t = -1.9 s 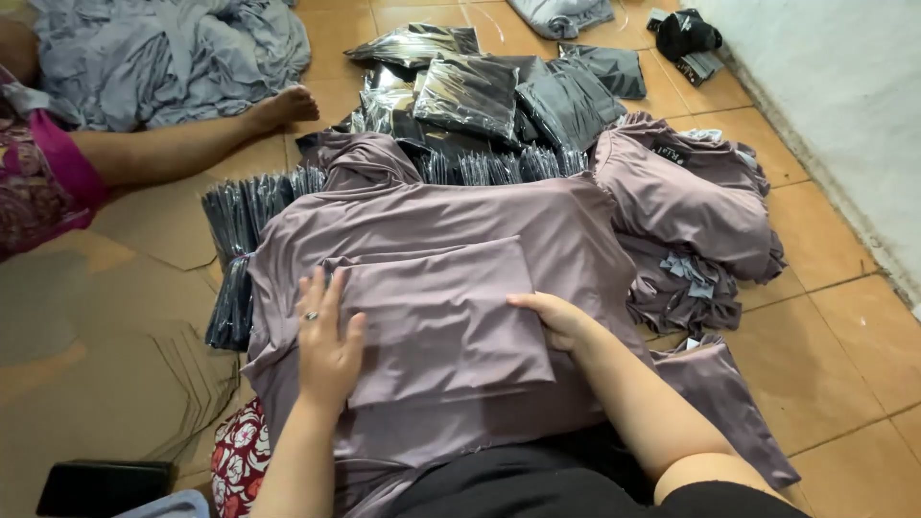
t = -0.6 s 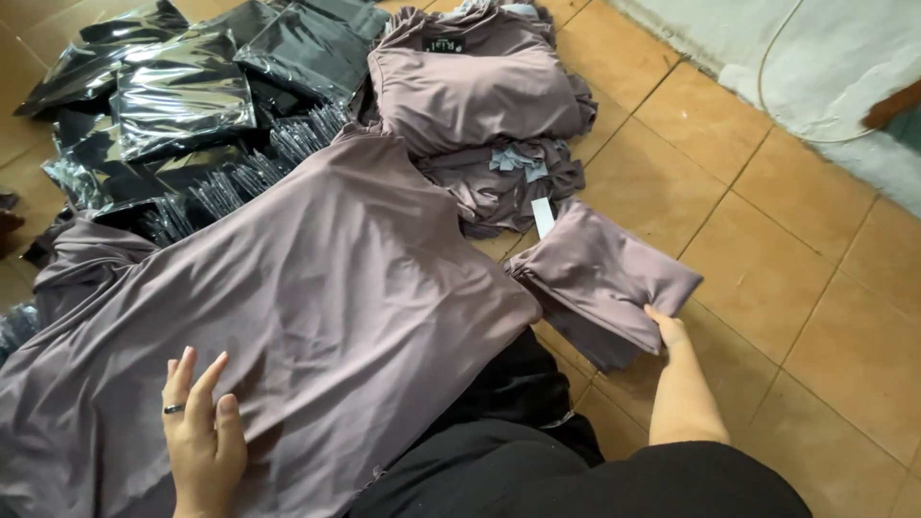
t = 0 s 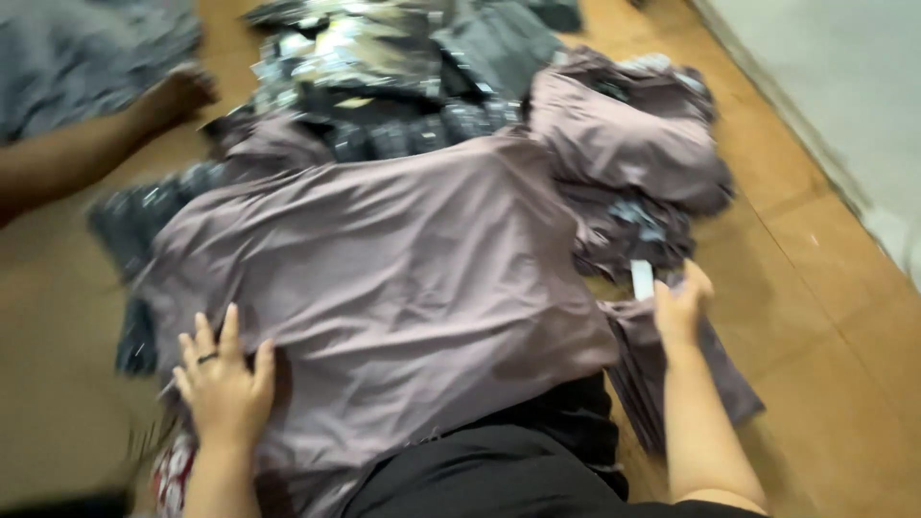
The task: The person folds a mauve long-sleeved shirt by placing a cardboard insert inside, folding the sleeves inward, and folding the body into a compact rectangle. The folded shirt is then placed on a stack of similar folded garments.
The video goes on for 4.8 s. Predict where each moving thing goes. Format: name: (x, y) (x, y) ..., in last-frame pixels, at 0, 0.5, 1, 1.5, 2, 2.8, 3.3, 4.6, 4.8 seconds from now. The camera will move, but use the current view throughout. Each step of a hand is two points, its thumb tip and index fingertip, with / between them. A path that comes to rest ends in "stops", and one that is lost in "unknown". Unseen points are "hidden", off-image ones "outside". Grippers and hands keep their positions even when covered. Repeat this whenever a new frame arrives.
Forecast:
left hand: (269, 349)/(230, 311) (230, 438)/(130, 435) (225, 472)/(167, 451) (165, 266)/(166, 273) (270, 271)/(238, 233) (294, 285)/(259, 248) (294, 288)/(260, 253) (169, 436)/(160, 429) (132, 437)/(145, 425)
right hand: (662, 283)/(686, 258) (471, 185)/(480, 148) (464, 139)/(475, 143) (435, 155)/(438, 160) (438, 152)/(433, 143) (541, 244)/(537, 211) (505, 198)/(511, 168) (506, 227)/(519, 190) (506, 226)/(521, 189)

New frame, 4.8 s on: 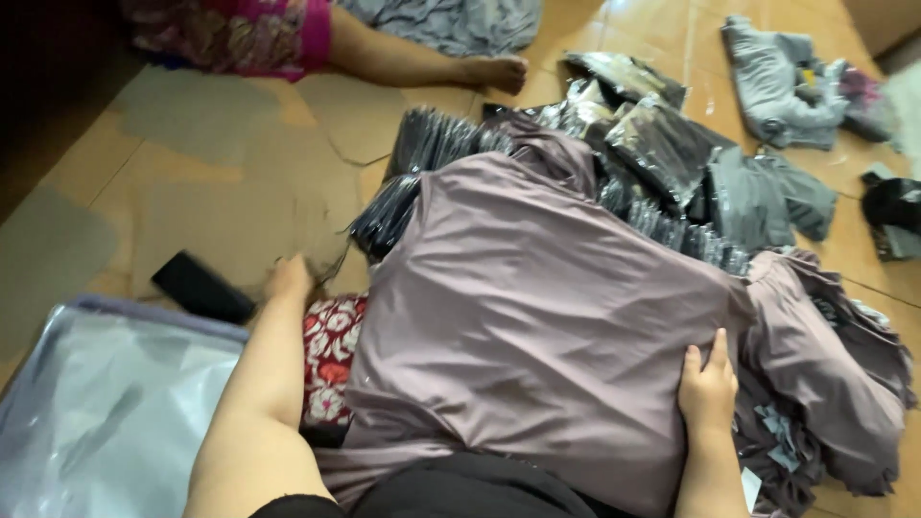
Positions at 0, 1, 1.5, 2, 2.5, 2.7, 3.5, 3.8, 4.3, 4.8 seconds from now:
brown cardboard insert: (209, 230) (211, 232) (213, 229) (215, 229) (214, 229) (218, 223) (510, 417) (516, 355) (504, 290) (586, 288)
left hand: (294, 269)/(301, 267) (274, 266)/(282, 271) (293, 258)/(271, 264) (294, 258)/(273, 263) (275, 265)/(281, 266) (290, 240)/(287, 251) (403, 334)/(411, 341) (375, 296)/(357, 255) (357, 355)/(349, 364) (358, 409)/(368, 402)
right hand: (693, 350)/(724, 331) (695, 352)/(724, 334) (697, 351)/(725, 334) (697, 350)/(726, 333) (697, 352)/(726, 334) (697, 353)/(726, 336) (619, 423)/(608, 373) (659, 418)/(633, 395) (537, 375)/(509, 346) (488, 405)/(496, 355)

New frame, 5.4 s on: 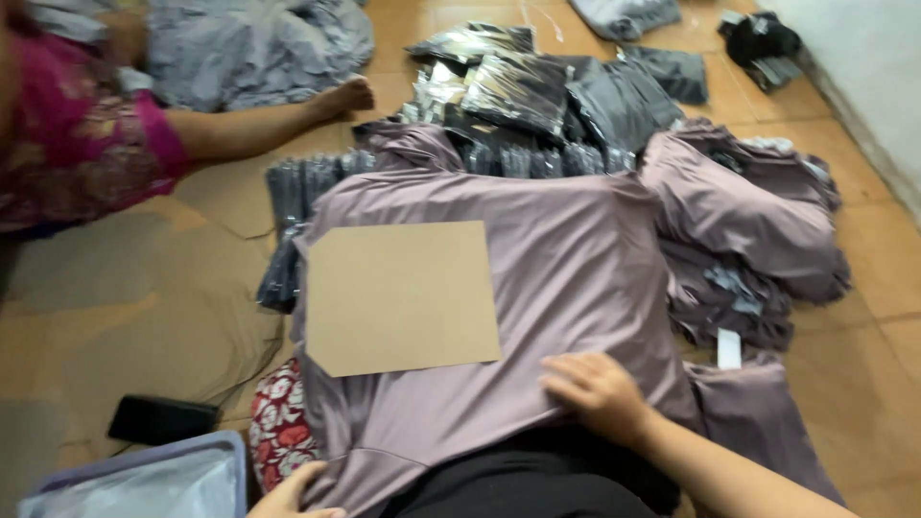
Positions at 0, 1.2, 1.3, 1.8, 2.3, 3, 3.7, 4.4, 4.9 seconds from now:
mauve long-sleeved shirt: (511, 317) (521, 329) (502, 327) (481, 300) (479, 301) (474, 320) (467, 323) (472, 309) (479, 313)
left hand: (341, 513)/(330, 464) (310, 316)/(325, 314) (267, 210)/(298, 185) (336, 313)/(321, 309) (301, 314)/(308, 325) (322, 349)/(316, 344) (315, 329)/(320, 331) (366, 296)/(337, 266) (346, 275)/(338, 272)
right hand: (565, 389)/(546, 384) (785, 274)/(762, 272) (751, 256)/(752, 260) (683, 304)/(672, 298) (727, 279)/(712, 285) (700, 302)/(700, 299) (486, 234)/(477, 222) (585, 246)/(577, 242) (663, 293)/(659, 288)

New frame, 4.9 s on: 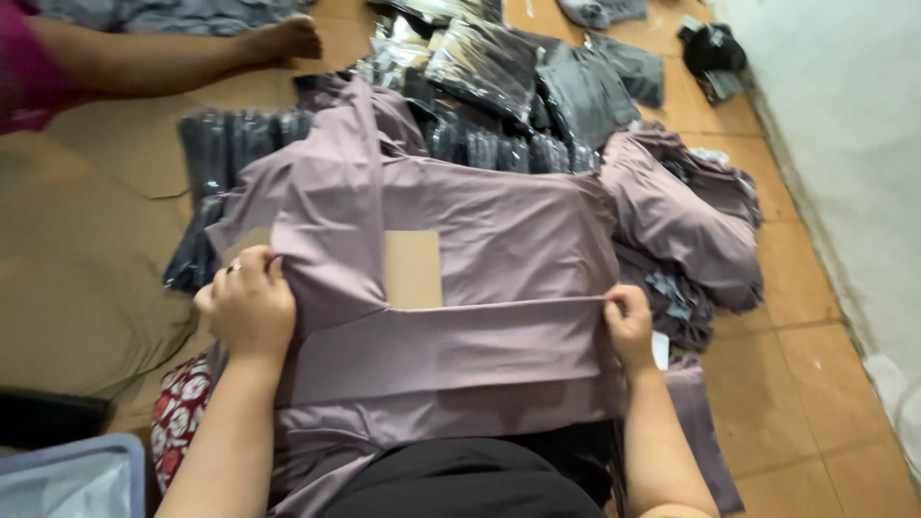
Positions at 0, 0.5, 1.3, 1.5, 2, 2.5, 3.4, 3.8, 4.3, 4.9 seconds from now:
mauve long-sleeved shirt: (432, 319) (420, 320) (412, 324) (418, 324) (430, 323) (433, 320) (432, 302) stops
left hand: (278, 261)/(268, 258) (305, 266)/(290, 231) (343, 291)/(298, 228) (335, 305)/(283, 225) (303, 282)/(299, 266) (277, 297)/(290, 293) (385, 263)/(372, 234) (387, 270)/(376, 241) (386, 269)/(374, 239) (385, 261)/(374, 233)
right hand: (610, 301)/(606, 295) (481, 249)/(465, 230) (337, 182)/(335, 182) (351, 134)/(351, 134) outside (625, 254)/(608, 249) (427, 246)/(423, 239) (430, 226)/(428, 225) (420, 236)/(422, 236) (424, 238)/(422, 235)

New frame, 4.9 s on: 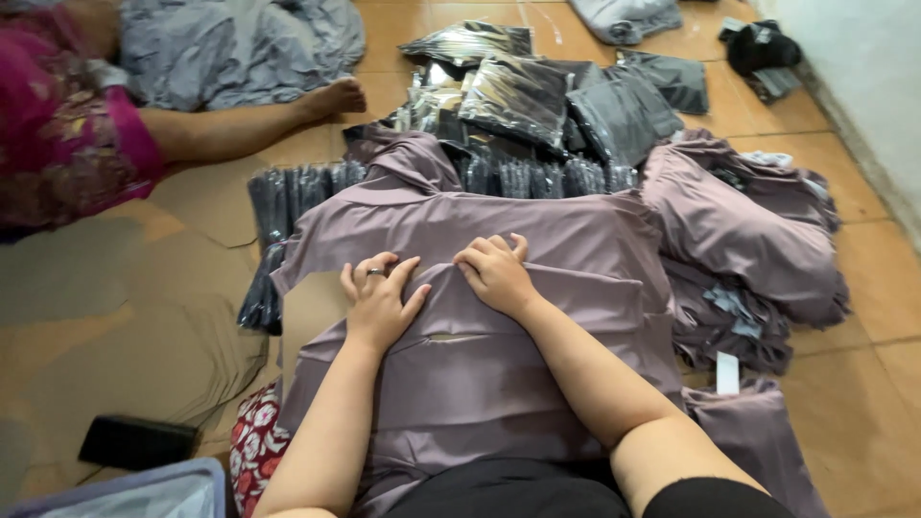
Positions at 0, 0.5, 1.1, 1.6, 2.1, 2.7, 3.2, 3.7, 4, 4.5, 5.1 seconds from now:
mauve long-sleeved shirt: (468, 331) (485, 333) (493, 329) (483, 330) (476, 337) (470, 327) (468, 321) (462, 323) (464, 327) (463, 325) (446, 328)
left hand: (425, 289)/(413, 263) (329, 190)/(326, 200) (341, 164)/(328, 178) (348, 163)/(347, 169) (341, 351)/(342, 358) (325, 359)/(321, 379) (323, 358)/(321, 374) (323, 357)/(320, 375) (322, 358)/(316, 382) (334, 356)/(335, 364) (336, 354)/(337, 369)
right hand: (460, 265)/(458, 261) (461, 269)/(460, 264) (461, 266)/(461, 262) (457, 272)/(460, 236) (456, 275)/(452, 271) (716, 271)/(706, 282) (680, 294)/(686, 267) (591, 330)/(591, 327) (605, 334)/(602, 333) (598, 253)/(596, 233) (386, 188)/(387, 188)

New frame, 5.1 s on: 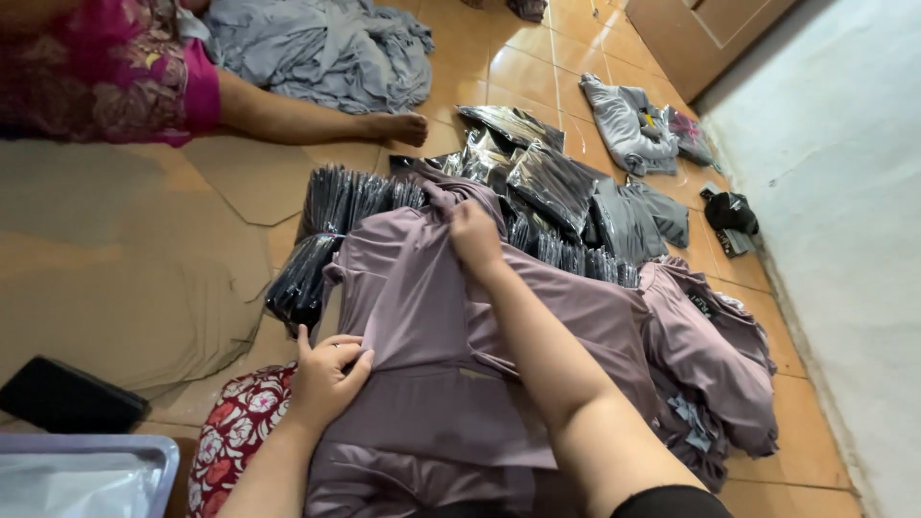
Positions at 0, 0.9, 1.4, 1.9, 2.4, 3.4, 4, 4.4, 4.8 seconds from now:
mauve long-sleeved shirt: (468, 360) (512, 367) (500, 364) (525, 350) (483, 348) (501, 344) (496, 343) (499, 354) (495, 356)
left hand: (371, 354)/(364, 368) (376, 352)/(376, 359) (516, 393)/(538, 378) (509, 445)/(536, 371) (516, 444)/(539, 372) (514, 440)/(538, 373) (517, 439)/(540, 376) (608, 430)/(615, 395) (602, 390)/(597, 382)
right hand: (455, 216)/(453, 217) (849, 489)/outside (643, 396)/(638, 410) (644, 393)/(655, 367) (636, 414)/(634, 399) (664, 416)/(659, 397) (625, 414)/(638, 401) (648, 434)/(648, 399) (589, 447)/(584, 415)

